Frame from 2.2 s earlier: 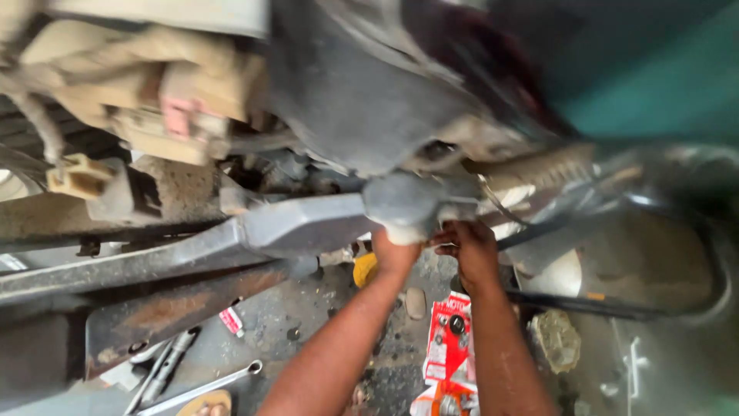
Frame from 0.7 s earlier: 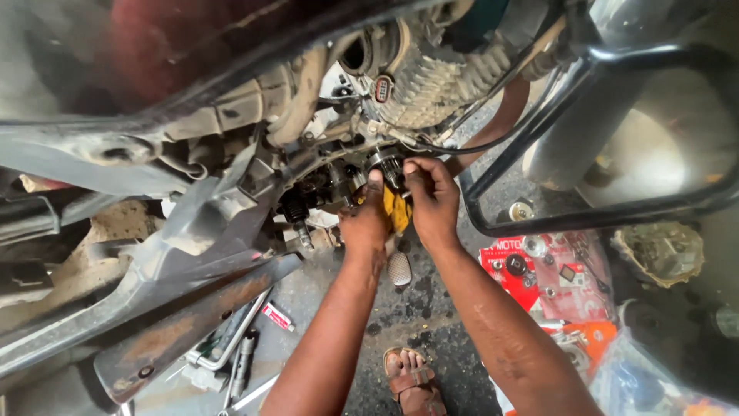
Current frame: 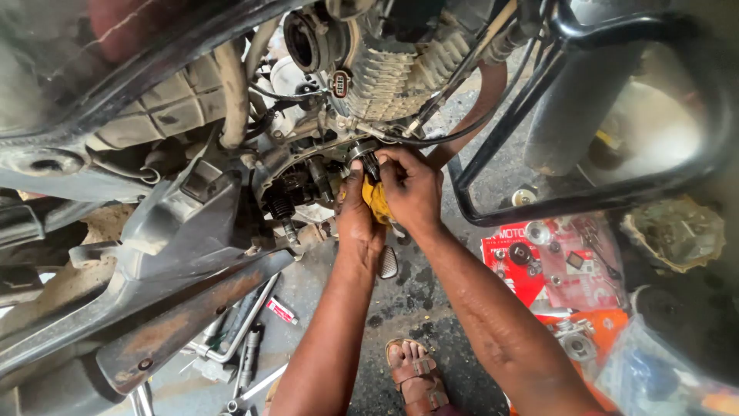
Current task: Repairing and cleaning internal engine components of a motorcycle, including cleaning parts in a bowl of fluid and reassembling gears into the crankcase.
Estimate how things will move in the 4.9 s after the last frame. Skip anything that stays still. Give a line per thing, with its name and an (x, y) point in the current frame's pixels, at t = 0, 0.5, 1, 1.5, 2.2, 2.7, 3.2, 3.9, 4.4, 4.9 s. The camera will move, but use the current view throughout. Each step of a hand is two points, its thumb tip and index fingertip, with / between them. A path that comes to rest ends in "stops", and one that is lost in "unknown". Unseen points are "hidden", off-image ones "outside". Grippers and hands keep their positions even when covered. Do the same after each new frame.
yellow cloth rag: (376, 201) (387, 222) (393, 258) (398, 291) stops
small toothed steel gear: (371, 166) (386, 177) (482, 271) (493, 292) stops
round steel disc with center hole: (364, 150) (364, 150) (364, 150) (380, 146) (393, 148) (392, 148) (379, 146) (371, 147) (356, 151) (351, 154)
left hand: (357, 166)/(366, 163) (371, 180)/(375, 185) (449, 338)/(436, 329) (344, 157)/(348, 166) (335, 139)/(351, 143) (336, 143)/(362, 138) (327, 153)/(355, 165) (339, 159)/(330, 157) (339, 165)/(328, 161) (339, 167)/(332, 166)
right hand: (384, 160)/(380, 152) (391, 190)/(397, 168) (467, 269)/(476, 261) (366, 154)/(372, 141) (370, 146)/(375, 137) (367, 145)/(367, 135) (367, 144)/(371, 144) (363, 149)/(368, 140) (361, 156)/(366, 147) (363, 157)/(366, 146)

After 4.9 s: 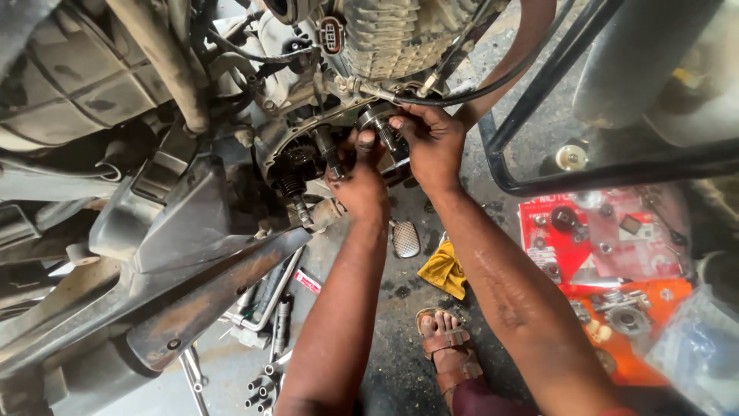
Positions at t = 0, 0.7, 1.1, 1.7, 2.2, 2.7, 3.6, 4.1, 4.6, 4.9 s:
round steel disc with center hole: (378, 118) (375, 120) (374, 119) (368, 120) (371, 117) (367, 119) (398, 161) (432, 214) (439, 232) (449, 214)
left hand: (367, 134)/(359, 132) (364, 137)/(360, 137) (358, 133)/(353, 129) (352, 138)/(346, 132) (362, 134)/(353, 131) (357, 136)/(346, 128) (384, 178)/(374, 168) (399, 222)/(397, 227) (408, 234)/(392, 255) (426, 243)/(419, 242)
right hand: (395, 119)/(398, 105) (396, 119)/(401, 109) (393, 123)/(397, 111) (391, 118)/(391, 107) (388, 119)/(392, 106) (378, 123)/(384, 106) (405, 165)/(412, 148) (461, 206)/(456, 207) (449, 228)/(468, 233) (453, 218)/(466, 195)

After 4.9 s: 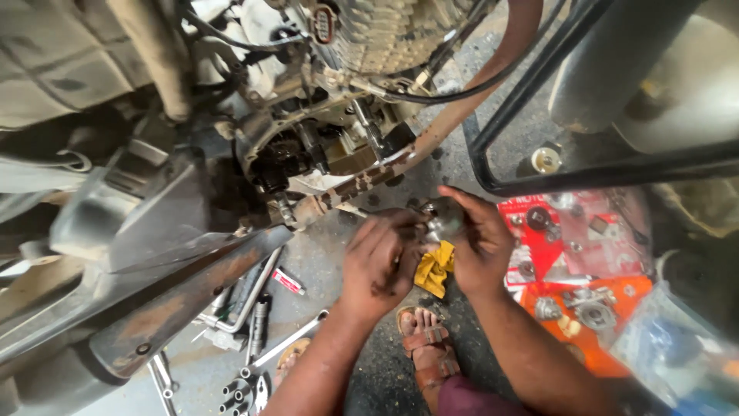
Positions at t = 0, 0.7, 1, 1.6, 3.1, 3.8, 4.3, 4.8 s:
round steel disc with center hole: (442, 218) (431, 194) (435, 191) (436, 190) (423, 187) (386, 129) (382, 117) (380, 112)
left hand: (423, 245)/(418, 244) (371, 136)/(373, 118) (373, 112)/(366, 106) (371, 111)/(364, 102) (364, 116)/(359, 105) (359, 136)/(365, 97) (365, 131)/(362, 101) (360, 138)/(368, 92)
right hand: (447, 222)/(460, 200) (417, 218)/(448, 171) (423, 215)/(450, 169) (423, 214)/(451, 169) (411, 208)/(440, 165) (367, 159)/(403, 111) (361, 141)/(395, 93) (361, 140)/(397, 94)

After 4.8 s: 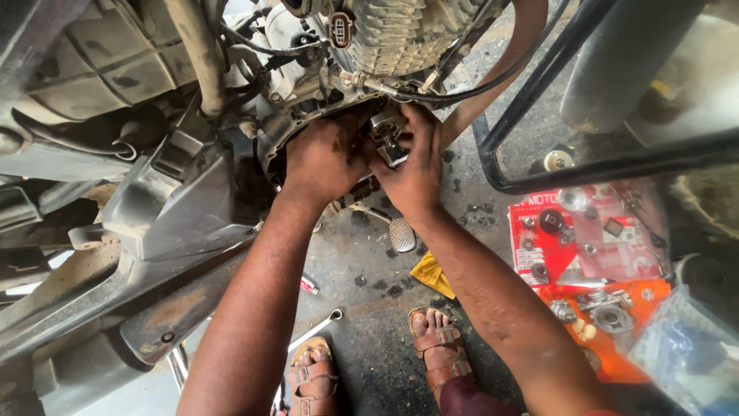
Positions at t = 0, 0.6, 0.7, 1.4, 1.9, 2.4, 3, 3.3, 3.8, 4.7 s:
round steel disc with center hole: (387, 121) (386, 120) (387, 118) (386, 119) (385, 119) (382, 120) (375, 117) (376, 122) (379, 118) (369, 108)
left hand: (367, 148)/(375, 102) (368, 144)/(373, 106) (370, 142)/(371, 108) (372, 141)/(374, 105) (371, 143)/(371, 107) (370, 145)/(364, 113) (357, 132)/(353, 122) (359, 133)/(353, 124) (360, 135)/(358, 119) (379, 200)/(372, 185)
right hand: (368, 149)/(404, 103) (371, 154)/(403, 105) (372, 153)/(404, 105) (370, 147)/(404, 105) (368, 148)/(401, 103) (367, 148)/(401, 103) (376, 153)/(395, 111) (379, 162)/(392, 112) (366, 133)/(395, 105) (361, 135)/(402, 106)

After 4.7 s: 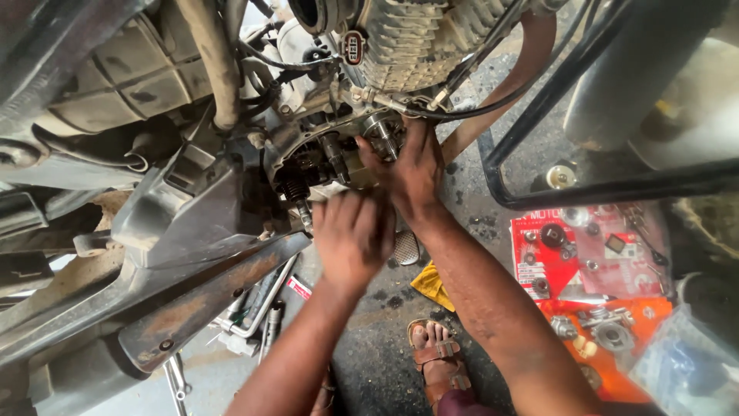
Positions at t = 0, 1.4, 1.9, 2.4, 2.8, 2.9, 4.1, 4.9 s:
small toothed steel gear: (540, 285) (540, 285) (528, 252) (486, 241) (466, 256) (460, 261) (482, 290) (476, 277)
left hand: (383, 205)/(376, 191) (442, 297)/(442, 290) (466, 279)/(464, 266) (479, 256)/(471, 236) (441, 261)/(443, 245) (442, 265)/(441, 247) (447, 279)/(458, 279) (454, 294)/(460, 271)
right hand: (365, 139)/(406, 111) (571, 282)/(574, 278) (514, 265)/(520, 244) (484, 265)/(498, 231) (470, 280)/(469, 245) (468, 282)/(466, 248) (471, 317)/(487, 270) (469, 304)/(479, 256)

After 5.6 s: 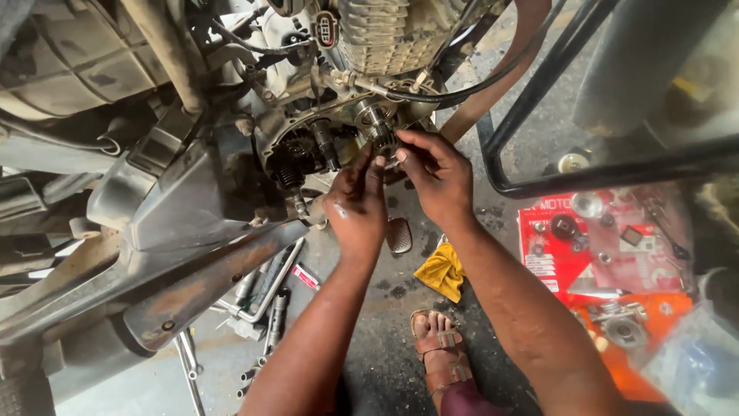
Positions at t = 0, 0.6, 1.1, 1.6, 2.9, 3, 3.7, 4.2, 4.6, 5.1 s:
small toothed steel gear: (383, 138) (375, 111) (373, 110) (372, 110) (370, 110) (368, 111) (368, 112) (369, 108) stops
left hand: (381, 165)/(371, 148) (368, 135)/(359, 121) (366, 129)/(357, 117) (364, 124)/(359, 109) (364, 129)/(362, 123) (363, 128)/(364, 125) (363, 129)/(365, 128) (363, 125)/(366, 127) (364, 123)/(365, 127) (371, 122)/(368, 115)
right hand: (400, 156)/(403, 134) (390, 122)/(393, 106) (389, 118)/(390, 103) (387, 124)/(388, 109) (386, 122)/(387, 107) (385, 125)/(385, 109) (392, 122)/(387, 108) (384, 118)/(386, 104) stops

